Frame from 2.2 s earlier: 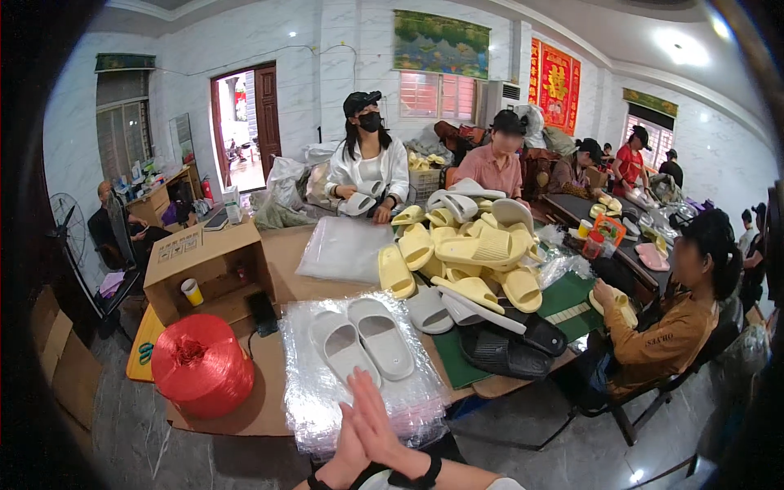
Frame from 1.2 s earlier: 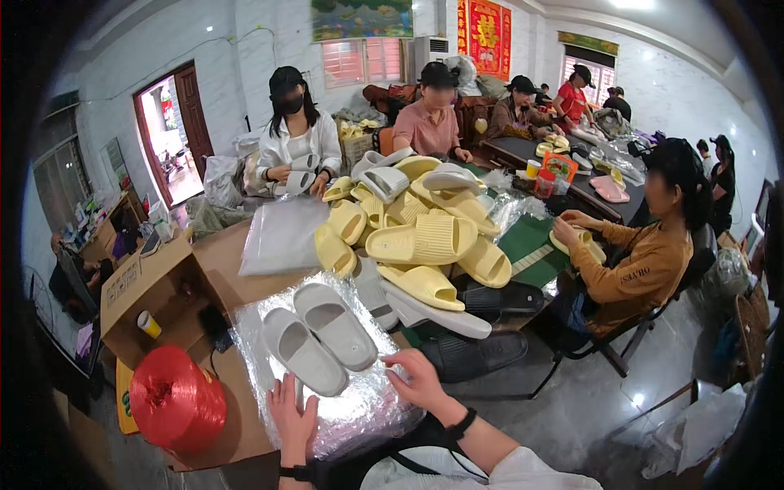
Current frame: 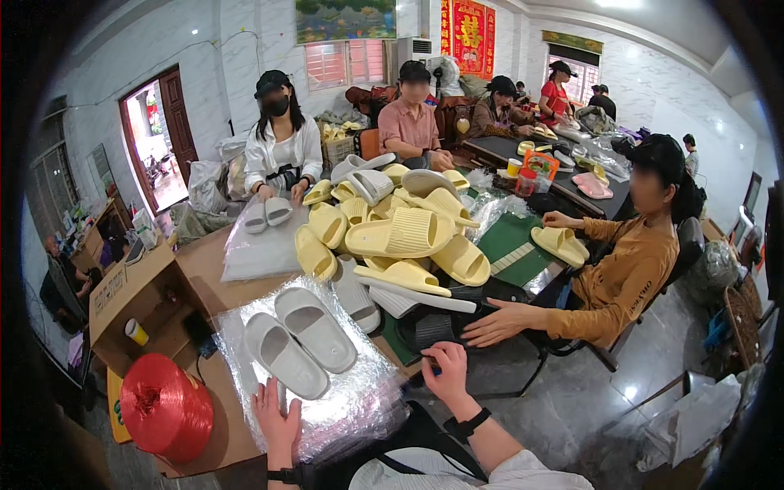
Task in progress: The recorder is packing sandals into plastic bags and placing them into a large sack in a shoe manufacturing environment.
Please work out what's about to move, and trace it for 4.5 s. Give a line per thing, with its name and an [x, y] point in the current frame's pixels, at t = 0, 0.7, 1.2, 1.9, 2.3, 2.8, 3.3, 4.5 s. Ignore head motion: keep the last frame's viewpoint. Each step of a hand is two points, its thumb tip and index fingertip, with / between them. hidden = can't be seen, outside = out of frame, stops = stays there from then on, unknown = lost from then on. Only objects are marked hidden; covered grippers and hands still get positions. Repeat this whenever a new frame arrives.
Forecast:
right hand: [426, 359]/[427, 353] [361, 356]/[365, 339] [351, 383]/[355, 382] [449, 342]/[439, 325] [435, 269]/[441, 242] [354, 355]/[357, 351] [360, 358]/[361, 358] [360, 356]/[362, 356]

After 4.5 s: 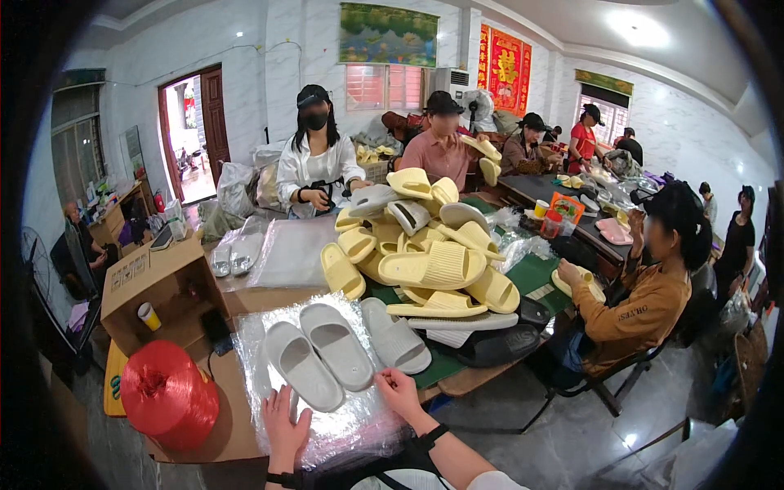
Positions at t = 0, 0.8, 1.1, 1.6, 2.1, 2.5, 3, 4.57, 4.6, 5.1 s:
left hand: [309, 414]/[288, 389] [310, 412]/[293, 393] [310, 413]/[292, 395] [310, 414]/[292, 395] [306, 412]/[290, 393] [306, 413]/[290, 394] [307, 414]/[291, 397] [260, 477]/[255, 466] [260, 476]/[254, 464] [266, 476]/[256, 458]
right hand: [377, 377]/[379, 377] [403, 340]/[399, 336] [378, 375]/[378, 372] [383, 372]/[381, 370] [385, 368]/[382, 371] [383, 369]/[382, 372] [383, 373]/[382, 374] [359, 425]/[362, 416] [363, 429]/[365, 421] [390, 440]/[393, 436]

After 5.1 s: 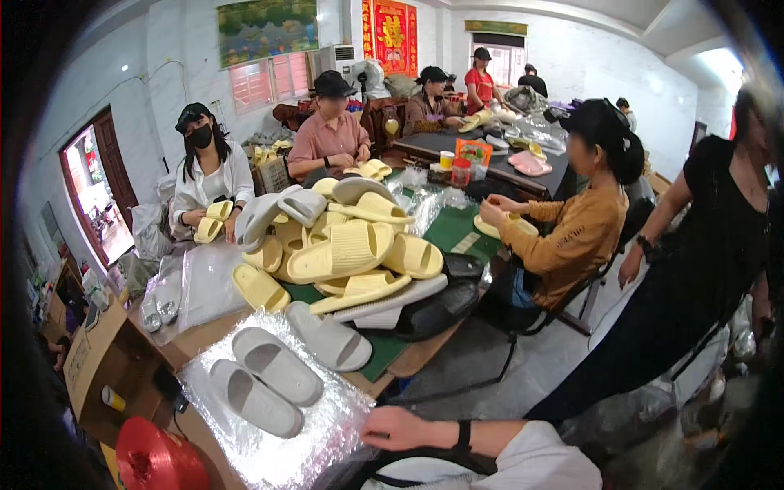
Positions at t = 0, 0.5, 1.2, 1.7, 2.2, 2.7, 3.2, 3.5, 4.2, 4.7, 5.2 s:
large green woven sack: [678, 376] [678, 376] [678, 376] hidden hidden hidden hidden hidden outside hidden hidden
right hand: [364, 441]/[366, 436] [322, 460]/[322, 454] outside/[322, 487] outside outside outside outside outside outside outside outside

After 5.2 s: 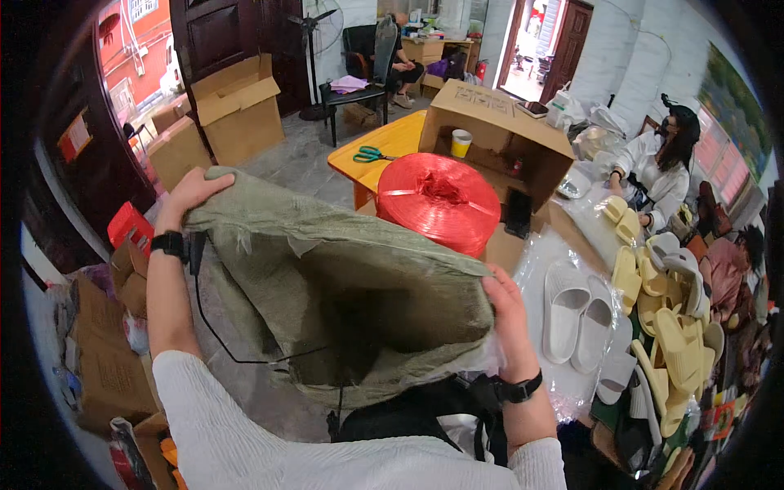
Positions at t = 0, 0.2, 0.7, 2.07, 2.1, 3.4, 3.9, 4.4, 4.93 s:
large green woven sack: [343, 292] [353, 287] [338, 296] [349, 298] [345, 301] [357, 292] [361, 276] [366, 272] [355, 276]
roll of red plastic twine: [437, 203] [437, 203] [437, 203] [437, 203] [437, 203] [441, 205] [451, 194] [448, 200] [437, 208]
left hand: [234, 173]/[225, 183] [252, 168]/[257, 173] [340, 319]/[333, 314] [302, 260]/[293, 232] [327, 263]/[320, 236] [389, 269]/[379, 236] [433, 271]/[434, 227] [452, 276]/[445, 245] [446, 335]/[451, 323]
right hand: [486, 278]/[473, 268] [482, 267]/[465, 263] [407, 304]/[379, 303] [459, 287]/[453, 280] [462, 285]/[456, 278] [415, 241]/[430, 191] [446, 197]/[463, 174] [431, 210]/[448, 182] [399, 227]/[421, 200]

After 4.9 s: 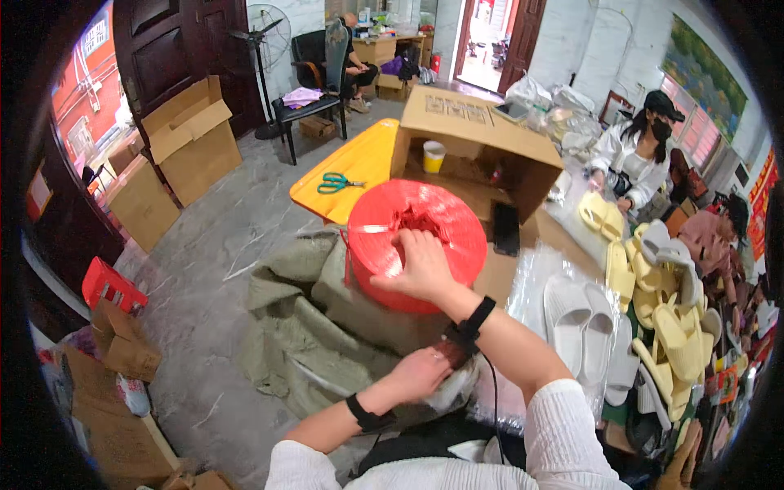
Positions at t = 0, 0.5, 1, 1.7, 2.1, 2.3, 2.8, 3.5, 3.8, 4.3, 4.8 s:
pair of light grey sandals: [579, 328] [579, 328] [567, 325] [639, 416] [620, 452] [605, 451] [568, 443] [573, 341] [569, 358] [569, 358] [582, 353]
clear plastic bag: [548, 336] [548, 336] [548, 336] [548, 336] [548, 344] [547, 343] [558, 347] [574, 361] [554, 355] [555, 345] [573, 344]
large green woven sack: [343, 337] [370, 350] [400, 389] stops
roll of red plastic twine: [416, 245] [429, 255] stops
left hand: [448, 375]/[450, 361] [422, 441]/[419, 415] [521, 395]/[537, 361] [533, 416]/[551, 379] [540, 394]/[544, 384] [545, 372]/[544, 371] [559, 397]/[572, 381] [551, 438]/[578, 429] [509, 387]/[516, 363] [505, 391]/[496, 393] [519, 366]/[525, 365]
right hand: [379, 277]/[399, 242] [517, 400]/[526, 385] [561, 322]/[579, 315] [638, 417]/[632, 410] [613, 455]/[614, 447] [601, 458]/[607, 448] [561, 449]/[570, 446] [560, 338]/[569, 333] [534, 425]/[544, 410] [589, 407]/[580, 412] [626, 396]/[622, 393]

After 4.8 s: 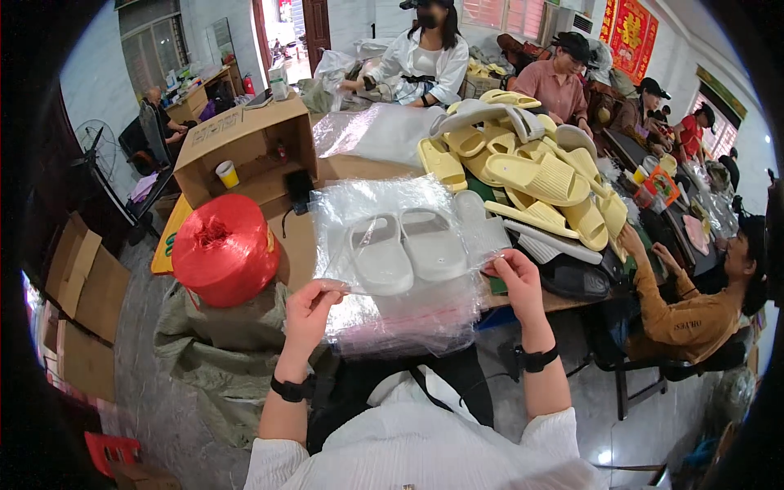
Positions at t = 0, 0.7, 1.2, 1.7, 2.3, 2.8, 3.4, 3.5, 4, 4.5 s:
pair of light grey sandals: [407, 247] [414, 270] [405, 251] [205, 323] [265, 373] hidden hidden hidden hidden hidden
clear plastic bag: [402, 245] [406, 267] [393, 255] [199, 327] [256, 376] hidden hidden hidden hidden hidden
large green woven sack: [229, 361] [229, 361] [229, 361] [229, 361] [233, 370] [263, 361] [243, 376] [247, 382] [231, 355] [231, 355]
left hand: [335, 293]/[341, 289] [367, 317]/[367, 310] [378, 311]/[391, 303] [220, 385]/[222, 373] [243, 385]/[253, 384] [243, 393]/[236, 400] [208, 418]/[197, 416] [222, 426]/[210, 420] [336, 363]/[331, 319] [393, 324]/[389, 289]
right hand: [496, 259]/[491, 258] [467, 294]/[468, 281] [436, 316]/[464, 299] [301, 391]/[282, 356] [312, 435]/[298, 440] [317, 430]/[294, 429] [329, 437]/[315, 440] [325, 441]/[309, 445] [405, 317]/[397, 304] [490, 242]/[484, 222]

